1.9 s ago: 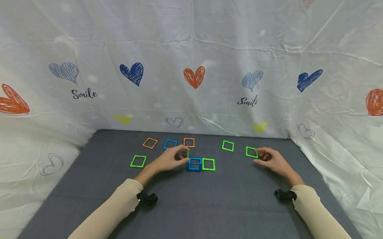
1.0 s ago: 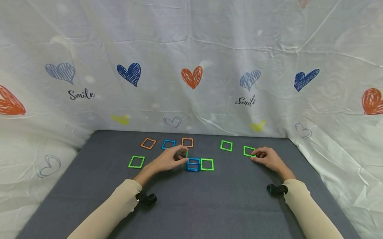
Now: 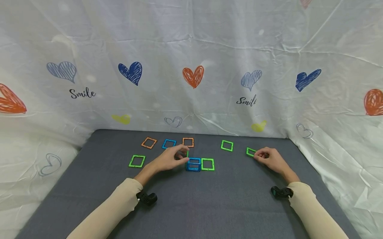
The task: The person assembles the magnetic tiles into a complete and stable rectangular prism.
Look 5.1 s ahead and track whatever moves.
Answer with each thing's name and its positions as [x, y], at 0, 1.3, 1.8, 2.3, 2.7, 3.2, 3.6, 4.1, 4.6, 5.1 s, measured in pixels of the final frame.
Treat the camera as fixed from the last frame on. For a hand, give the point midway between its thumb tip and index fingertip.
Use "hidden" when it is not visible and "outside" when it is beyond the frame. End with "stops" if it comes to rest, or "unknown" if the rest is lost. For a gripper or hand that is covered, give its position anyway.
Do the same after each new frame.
green square magnetic tile: [252, 153] [241, 159] [234, 160] [228, 161] [224, 163] [218, 165] [212, 167] [209, 168] stops
right hand: [254, 158] [245, 158] [238, 158] [233, 159] [228, 161] [220, 162] [216, 164] [212, 165] stops

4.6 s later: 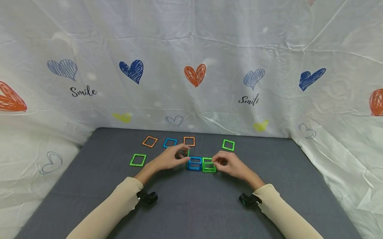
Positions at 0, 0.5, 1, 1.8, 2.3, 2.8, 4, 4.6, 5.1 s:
green square magnetic tile: [209, 167] [209, 166] [209, 167] [209, 167] [209, 167] [208, 169] [202, 175] [199, 172] [194, 173]
left hand: [189, 154] [189, 155] [189, 155] [189, 154] [189, 154] [188, 154] [186, 163] [191, 159] [190, 158]
right hand: [212, 164] [212, 164] [212, 165] [213, 166] [217, 164] [213, 164] [214, 177] [213, 176] [209, 179]

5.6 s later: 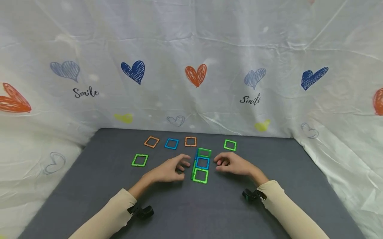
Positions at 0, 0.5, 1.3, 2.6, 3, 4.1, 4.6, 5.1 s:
green square magnetic tile: [194, 173] [194, 172] [193, 163] [199, 159] stops
left hand: [188, 166] [190, 170] [190, 165] [192, 160] [190, 160] [142, 161] [137, 166] [135, 167]
right hand: [213, 166] [208, 157] [216, 172] [218, 177] stops

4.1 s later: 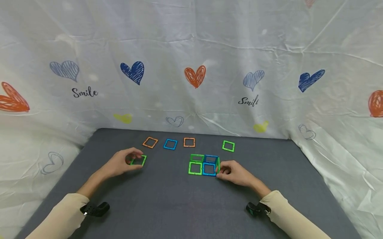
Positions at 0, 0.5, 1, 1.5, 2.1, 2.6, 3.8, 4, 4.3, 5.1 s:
green and red two-sided square tile: [138, 161] [138, 161] [138, 161] [137, 159] [137, 156] [140, 153] [162, 160] [166, 162] [174, 164] [193, 169]
left hand: [141, 161] [136, 166] [134, 167] [133, 165] [131, 153] [133, 151] [158, 158] [163, 159] [170, 162] [190, 166]

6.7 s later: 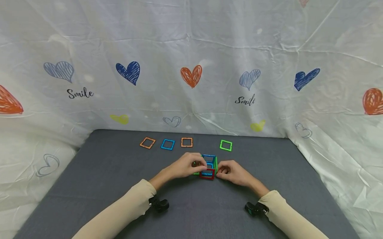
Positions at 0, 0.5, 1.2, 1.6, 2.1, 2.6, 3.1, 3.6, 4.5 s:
left hand: [205, 170] [206, 170] [205, 172] [206, 172] [193, 170] [161, 164] [148, 158] [139, 155] [145, 147]

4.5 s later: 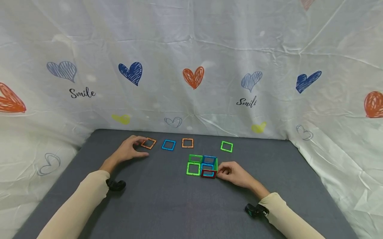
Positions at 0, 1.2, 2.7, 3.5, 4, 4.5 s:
orange and blue two-sided square tile: [148, 143] [145, 144] [135, 141] [140, 147] [146, 145] [154, 151]
left hand: [146, 147] [146, 150] [131, 136] [137, 142] [142, 142] [151, 148]

